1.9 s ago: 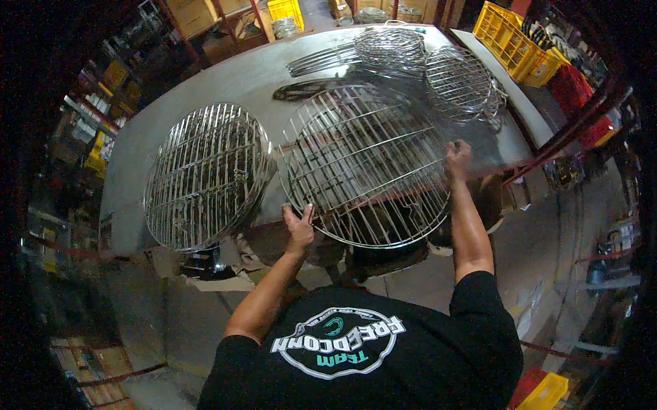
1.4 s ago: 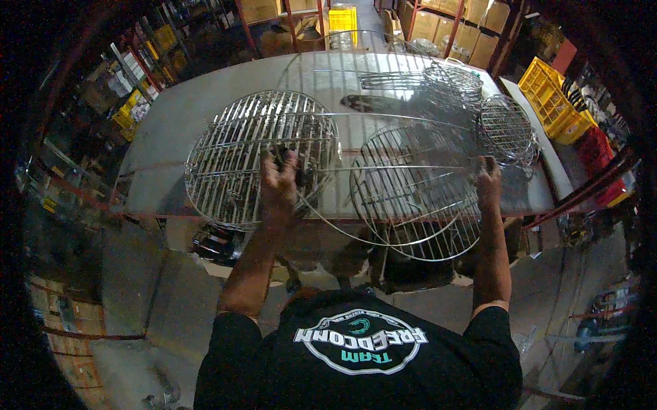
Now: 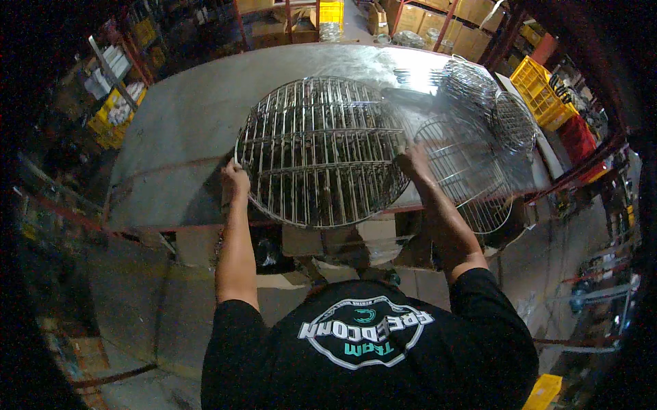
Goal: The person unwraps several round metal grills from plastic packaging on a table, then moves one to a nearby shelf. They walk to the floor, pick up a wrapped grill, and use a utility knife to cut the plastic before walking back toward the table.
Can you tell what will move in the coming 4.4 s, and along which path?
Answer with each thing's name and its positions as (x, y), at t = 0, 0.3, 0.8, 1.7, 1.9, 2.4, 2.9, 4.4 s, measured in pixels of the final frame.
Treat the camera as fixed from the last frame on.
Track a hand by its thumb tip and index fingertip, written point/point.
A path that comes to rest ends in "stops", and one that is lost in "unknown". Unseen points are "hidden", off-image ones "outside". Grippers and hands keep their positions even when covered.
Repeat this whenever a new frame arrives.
large round wire grill: (462, 175) (462, 175) (458, 177) (457, 168) (445, 150) (324, 136) (324, 147) (321, 147)
left hand: (233, 163)/(233, 158) (229, 162)/(228, 158) (411, 217)/(403, 208) (459, 193)/(447, 180) (428, 183)/(419, 179) (229, 156)/(229, 161) (241, 159)/(237, 163) (239, 169)/(229, 156)
right hand: (400, 144)/(408, 139) (392, 148)/(401, 140) (495, 183)/(502, 183) (502, 191)/(499, 192) (504, 181)/(497, 182) (422, 145)/(418, 151) (412, 152)/(413, 156) (406, 167)/(410, 149)

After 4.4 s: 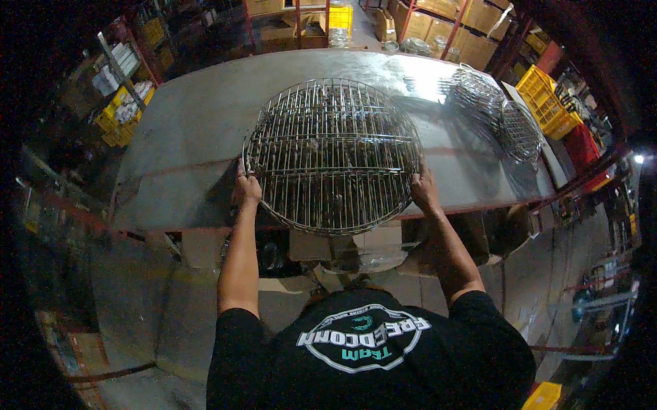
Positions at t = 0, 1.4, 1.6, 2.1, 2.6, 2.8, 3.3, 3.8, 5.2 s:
stack of large round wire grills: (333, 158) (332, 159) (325, 162) (309, 167) (306, 170) (302, 173) (282, 163) (273, 167) (284, 191)
left hand: (250, 172)/(240, 159) (281, 212)/(279, 211) (272, 224)/(283, 216) (256, 227)/(260, 217) (265, 230)/(267, 221) (261, 230)/(263, 221) (240, 223)/(249, 216) (206, 235)/(204, 223) (252, 222)/(241, 216)
right hand: (416, 175)/(420, 157) (414, 187)/(417, 176) (391, 197)/(398, 185) (383, 201)/(387, 193) (386, 204)/(383, 201) (387, 199)/(384, 197) (345, 186)/(340, 185) (322, 196)/(343, 179) (353, 189)/(344, 190)

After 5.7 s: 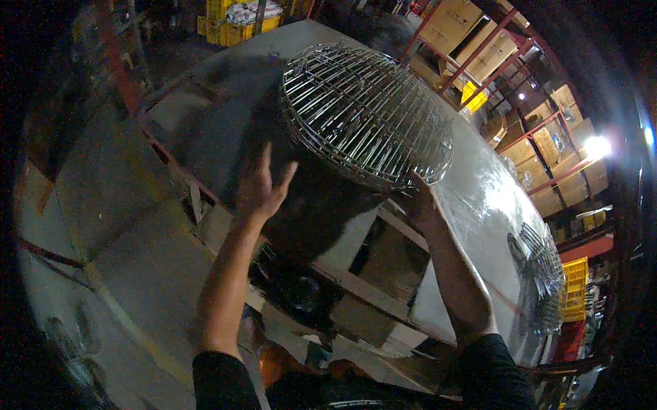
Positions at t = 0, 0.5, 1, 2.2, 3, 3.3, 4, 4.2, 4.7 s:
stack of large round wire grills: (366, 116) (363, 117) (364, 114) (353, 118) (344, 132) stops
left hand: (291, 165)/(268, 143) (294, 320)/(267, 288) (340, 378)/(316, 356) (354, 402)/(327, 383) outside outside (120, 383)/(118, 377) (114, 362)/(115, 357) (90, 300)/(94, 301)
right hand: (412, 177)/(407, 173) (416, 176)/(407, 167) (419, 166)/(411, 160) (383, 198)/(399, 184) outside outside outside outside (109, 294)/(120, 291)

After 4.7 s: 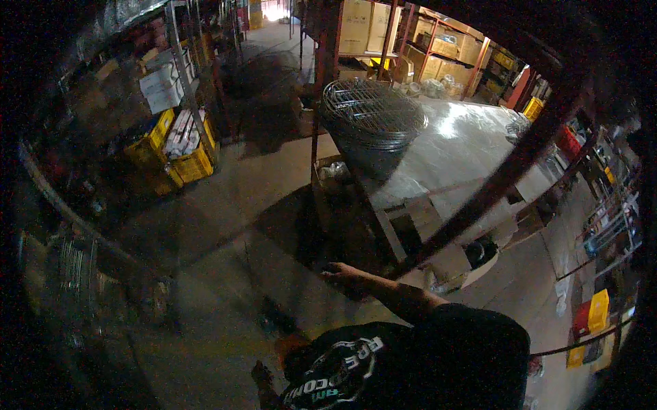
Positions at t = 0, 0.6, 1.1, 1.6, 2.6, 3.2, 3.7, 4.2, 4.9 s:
stack of large round wire grills: (373, 113) (373, 113) (369, 112) (379, 124) (378, 119) (389, 136) (385, 130) (385, 131) (387, 121)
left hand: (261, 353)/(259, 357) (265, 146)/(268, 153) (329, 104)/(329, 107) (335, 125)/(346, 123) (339, 105)/(340, 110) (354, 100)/(359, 107) (350, 100)/(355, 107) (353, 102)/(356, 108) (257, 181)/(255, 181)
right hand: (321, 269)/(319, 270) (357, 188)/(350, 192) (365, 124)/(356, 127) (371, 141)/(366, 141) (371, 143)/(376, 146) (417, 170)/(414, 170) (403, 157)/(404, 163) (405, 162)/(414, 173) (301, 250)/(304, 256)

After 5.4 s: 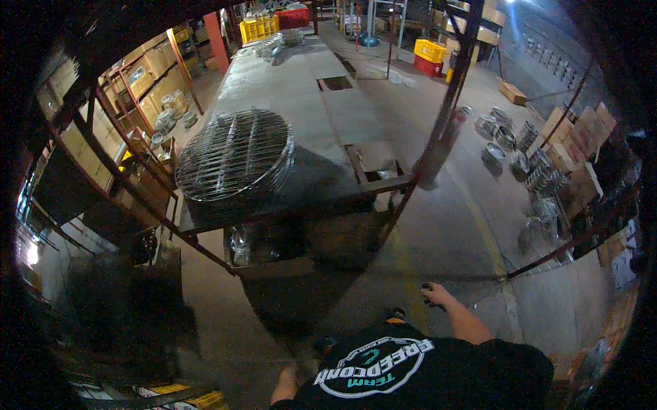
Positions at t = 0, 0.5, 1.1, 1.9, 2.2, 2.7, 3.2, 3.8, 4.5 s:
left hand: (299, 359)/(293, 360) (378, 288)/(366, 286) (414, 228)/(407, 230) (415, 178)/(410, 181) (416, 168)/(414, 169) (379, 105)/(376, 107) (371, 95)/(369, 98) (359, 78)/(357, 80) (376, 70)/(376, 72)
right hand: (423, 293)/(424, 289) (495, 313)/(496, 316) (509, 253)/(508, 258) (501, 160)/(501, 163) (468, 125)/(468, 127) (456, 120)/(457, 124) (412, 63)/(412, 67) (425, 109)/(428, 113) (431, 71)/(433, 75)

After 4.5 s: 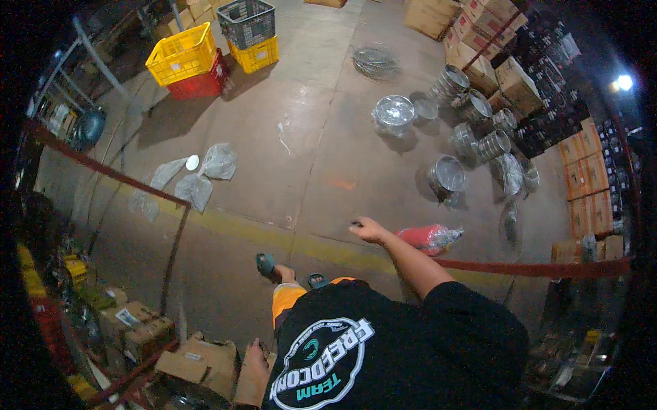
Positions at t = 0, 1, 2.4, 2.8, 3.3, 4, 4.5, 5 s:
left hand: (257, 342)/(259, 341) (222, 160)/(221, 165) (291, 29)/(289, 32) (329, 21)/(328, 24) (341, 45)/(339, 47) (335, 44)/(338, 47) (380, 34)/(378, 36) (387, 65)/(387, 68)
right hand: (351, 229)/(353, 223) (367, 166)/(369, 173) (377, 64)/(377, 71) (389, 40)/(390, 47) (376, 63)/(381, 69) (364, 66)/(364, 75) (295, 66)/(288, 73) (331, 102)/(324, 111)

